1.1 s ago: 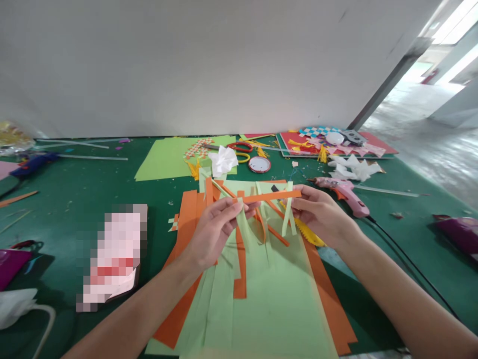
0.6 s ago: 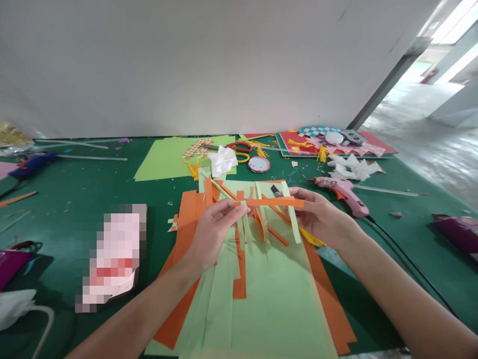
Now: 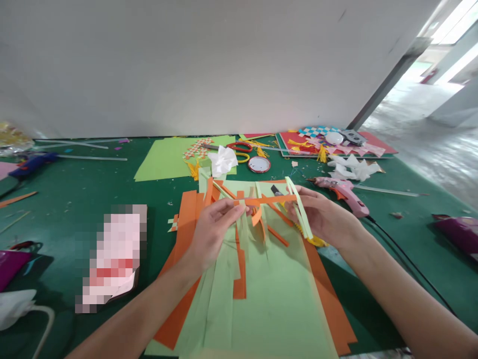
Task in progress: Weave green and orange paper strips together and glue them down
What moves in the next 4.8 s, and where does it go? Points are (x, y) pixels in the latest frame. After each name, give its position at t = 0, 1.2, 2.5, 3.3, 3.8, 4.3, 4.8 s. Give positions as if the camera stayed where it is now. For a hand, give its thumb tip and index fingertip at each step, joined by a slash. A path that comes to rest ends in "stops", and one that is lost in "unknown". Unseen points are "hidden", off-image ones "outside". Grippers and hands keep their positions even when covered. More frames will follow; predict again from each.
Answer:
left hand: (244, 206)/(243, 216) (242, 204)/(243, 211) (237, 199)/(241, 205) stops
right hand: (291, 200)/(291, 192) (286, 200)/(289, 196) (284, 201)/(284, 196) (283, 202)/(280, 196) (284, 203)/(284, 199) stops

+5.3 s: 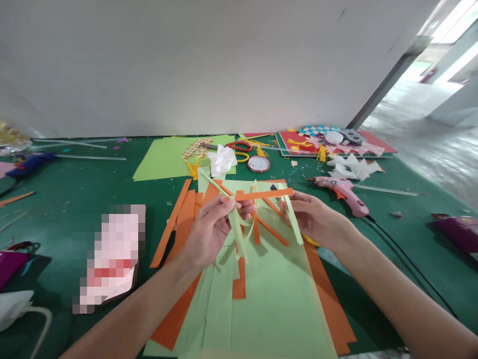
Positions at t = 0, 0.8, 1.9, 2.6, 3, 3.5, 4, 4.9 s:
woven bunch of green and orange paper strips: (258, 204) (257, 205) (258, 206) (257, 206) (258, 206) (264, 213) (263, 214) (259, 216)
left hand: (235, 202)/(239, 208) (234, 202)/(239, 208) (235, 202)/(239, 209) (234, 202)/(240, 209) (238, 203)/(242, 212) (252, 211)/(251, 220) (253, 212)/(256, 217) (252, 212)/(254, 220)
right hand: (282, 204)/(282, 198) (281, 205)/(282, 202) (282, 205)/(285, 202) (281, 206)/(282, 202) (280, 210)/(282, 204) (270, 214)/(273, 185) (265, 219)/(272, 184) (255, 227)/(259, 227)

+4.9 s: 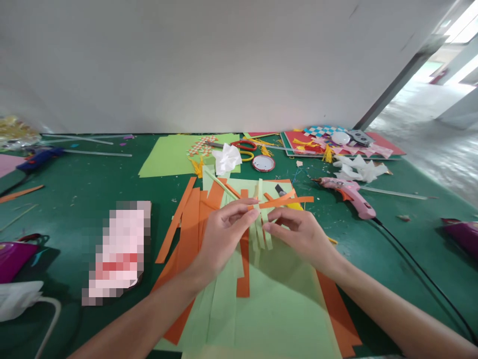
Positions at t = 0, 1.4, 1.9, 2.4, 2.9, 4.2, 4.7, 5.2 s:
woven bunch of green and orange paper strips: (265, 214) (273, 220) (274, 220) (283, 219) (278, 218) (276, 214) (240, 188) (239, 190)
left hand: (259, 210)/(260, 219) (272, 226)/(255, 248) (274, 225)/(272, 249) (267, 221)/(268, 239) (267, 221)/(269, 242) (262, 220)/(256, 241) (231, 192)/(237, 208) (230, 193)/(237, 208)
right hand: (261, 226)/(264, 226) (274, 216)/(282, 223) (268, 226)/(275, 232) (291, 220)/(275, 217) (283, 222)/(271, 213) (288, 203)/(289, 215) (283, 212)/(279, 209) (286, 208)/(281, 209)

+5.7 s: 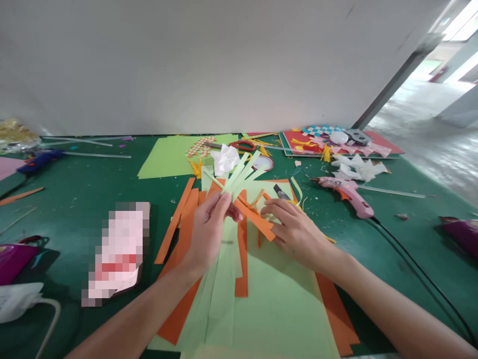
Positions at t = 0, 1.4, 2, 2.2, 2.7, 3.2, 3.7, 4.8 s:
woven bunch of green and orange paper strips: (240, 192) (280, 232) (282, 240) (282, 241) (282, 241) (281, 240) (279, 237) (278, 235)
left hand: (231, 193)/(236, 211) (268, 239)/(256, 258) (271, 244)/(257, 264) (272, 244)/(256, 263) (271, 243)/(254, 261) (271, 244)/(253, 258) (269, 240)/(256, 258) (268, 237)/(257, 257)
right hand: (270, 226)/(271, 239) (294, 202)/(301, 197) (290, 206)/(295, 202) (290, 206)/(295, 202) (286, 209)/(290, 204) (283, 208)/(288, 202) (283, 209)/(285, 207) (287, 206)/(288, 203)

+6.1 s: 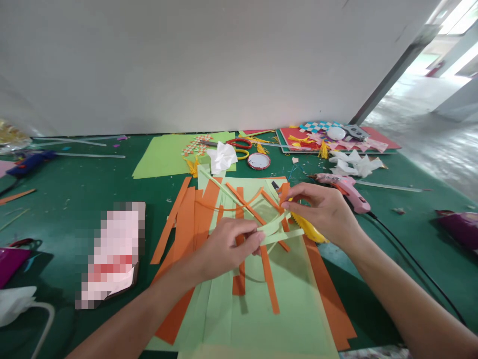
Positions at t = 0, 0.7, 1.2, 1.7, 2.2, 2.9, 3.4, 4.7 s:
woven bunch of green and orange paper strips: (272, 230) (272, 230) (273, 231) (273, 230) (272, 226) (271, 223) (271, 228) (254, 201)
left hand: (263, 233)/(251, 254) (263, 233)/(252, 254) (263, 232)/(253, 253) (263, 233)/(250, 253) (262, 229)/(252, 249) (260, 225)/(250, 247) (263, 229)/(251, 249) (245, 206)/(241, 227)
right hand: (282, 203)/(283, 202) (280, 204)/(284, 201) (283, 205)/(288, 200) (276, 212)/(281, 206) (285, 201)/(287, 197) (282, 207)/(284, 199) (273, 215)/(272, 207) (264, 225)/(274, 238)

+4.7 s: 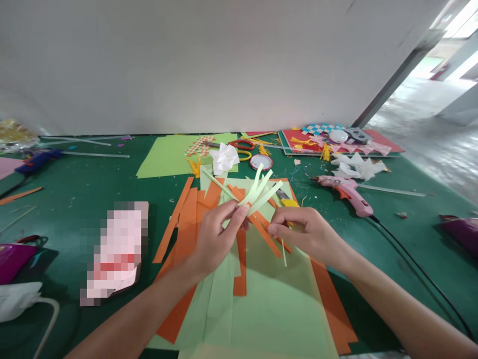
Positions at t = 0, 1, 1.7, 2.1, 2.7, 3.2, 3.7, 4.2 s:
woven bunch of green and orange paper strips: (256, 202) (263, 205) (269, 212) (270, 213) (267, 211) (267, 208) (267, 207) (269, 213)
left hand: (247, 207)/(244, 228) (250, 214)/(248, 232) (255, 220)/(250, 236) (254, 222)/(250, 237) (252, 217)/(249, 236) stops
right hand: (266, 226)/(276, 240) (265, 226)/(260, 225) (265, 228)/(264, 234) (263, 232)/(264, 240) (268, 222)/(268, 233) (282, 202)/(281, 213) (286, 201)/(283, 205) (298, 192)/(291, 193)

